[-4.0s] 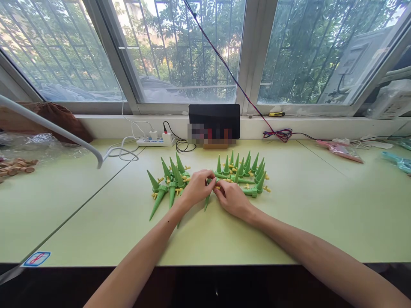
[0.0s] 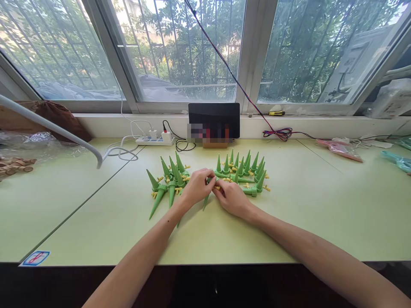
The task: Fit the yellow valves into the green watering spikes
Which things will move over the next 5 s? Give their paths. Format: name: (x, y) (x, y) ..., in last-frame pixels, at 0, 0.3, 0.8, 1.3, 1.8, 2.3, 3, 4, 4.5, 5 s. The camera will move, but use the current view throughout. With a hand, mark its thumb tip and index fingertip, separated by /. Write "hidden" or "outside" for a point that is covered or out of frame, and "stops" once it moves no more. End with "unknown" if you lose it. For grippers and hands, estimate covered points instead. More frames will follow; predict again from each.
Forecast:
green watering spike with yellow valve: (208, 192) (208, 193) (208, 190) (209, 190) (209, 191) (212, 189) (214, 187) (220, 169) (201, 167) (196, 169)
left hand: (213, 178)/(214, 183) (214, 178)/(214, 183) (214, 176)/(213, 180) (214, 175)/(214, 180) (215, 175)/(214, 180) (215, 174)/(214, 179) (216, 174)/(219, 177) (216, 179)/(226, 173) (205, 167)/(201, 174) (200, 171)/(198, 172)
right hand: (215, 189)/(216, 192) (215, 189)/(215, 192) (217, 185)/(218, 194) (217, 182)/(218, 193) (218, 183)/(219, 189) (219, 179)/(221, 191) (221, 174)/(225, 192) (226, 166)/(233, 185) (219, 178)/(229, 189) (219, 179)/(228, 190)

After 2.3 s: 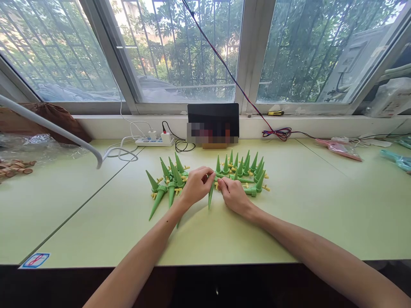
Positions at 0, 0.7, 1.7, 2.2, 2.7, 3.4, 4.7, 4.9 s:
green watering spike with yellow valve: (211, 190) (214, 187) (219, 169) (200, 168) (195, 169) (199, 170) stops
left hand: (214, 175)/(214, 180) (216, 174)/(218, 178) (216, 179)/(225, 173) (204, 168)/(200, 174) (199, 171)/(197, 173) (200, 164)/(199, 162) (210, 183)/(215, 170) (209, 180)/(215, 172)
right hand: (219, 179)/(221, 192) (220, 174)/(225, 192) (226, 166)/(232, 185) (219, 178)/(228, 189) (219, 179)/(227, 190) (222, 188)/(221, 183) (211, 193)/(211, 194) (203, 213)/(211, 217)

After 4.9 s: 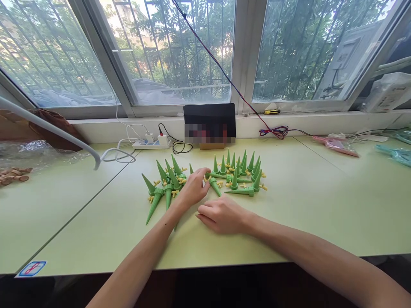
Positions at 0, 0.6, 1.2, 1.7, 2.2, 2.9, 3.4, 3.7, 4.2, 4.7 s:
green watering spike with yellow valve: hidden (180, 201) (180, 201) (180, 201) (181, 199) (192, 165) (186, 166) (188, 169) (197, 177) (200, 183)
left hand: (207, 181)/(213, 173) (213, 182)/(219, 180) (218, 185)/(222, 186) (216, 188)/(219, 191) (184, 194)/(180, 198) (199, 165)/(196, 156) (198, 167)/(195, 160) (201, 169)/(198, 163) (208, 172)/(205, 168) (210, 170)/(208, 173)
right hand: (201, 215)/(209, 218) (202, 214)/(209, 219) (200, 218)/(211, 223) (196, 226)/(210, 228) (200, 213)/(212, 220) (205, 202)/(202, 202) (196, 207)/(194, 197) (201, 205)/(197, 200) (210, 201)/(203, 204) (212, 189)/(203, 192)

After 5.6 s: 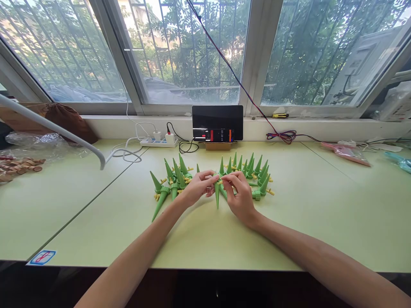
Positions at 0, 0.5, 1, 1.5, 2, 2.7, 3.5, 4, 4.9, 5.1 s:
right hand: (226, 181)/(220, 182) (226, 181)/(221, 181) (224, 182)/(220, 184) (222, 183)/(222, 187) (222, 182)/(223, 188) (223, 181)/(226, 191) (227, 177)/(232, 191) (225, 180)/(221, 177) (224, 181)/(223, 190) (224, 180)/(227, 193)

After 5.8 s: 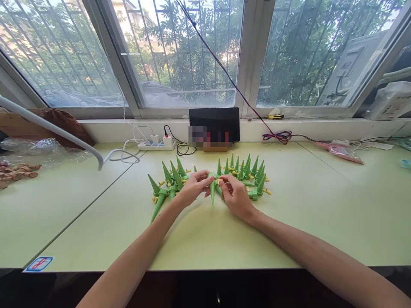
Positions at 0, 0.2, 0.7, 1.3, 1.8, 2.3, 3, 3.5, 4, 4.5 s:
right hand: (220, 182)/(218, 183) (219, 183)/(217, 182) (221, 182)/(223, 192) stops

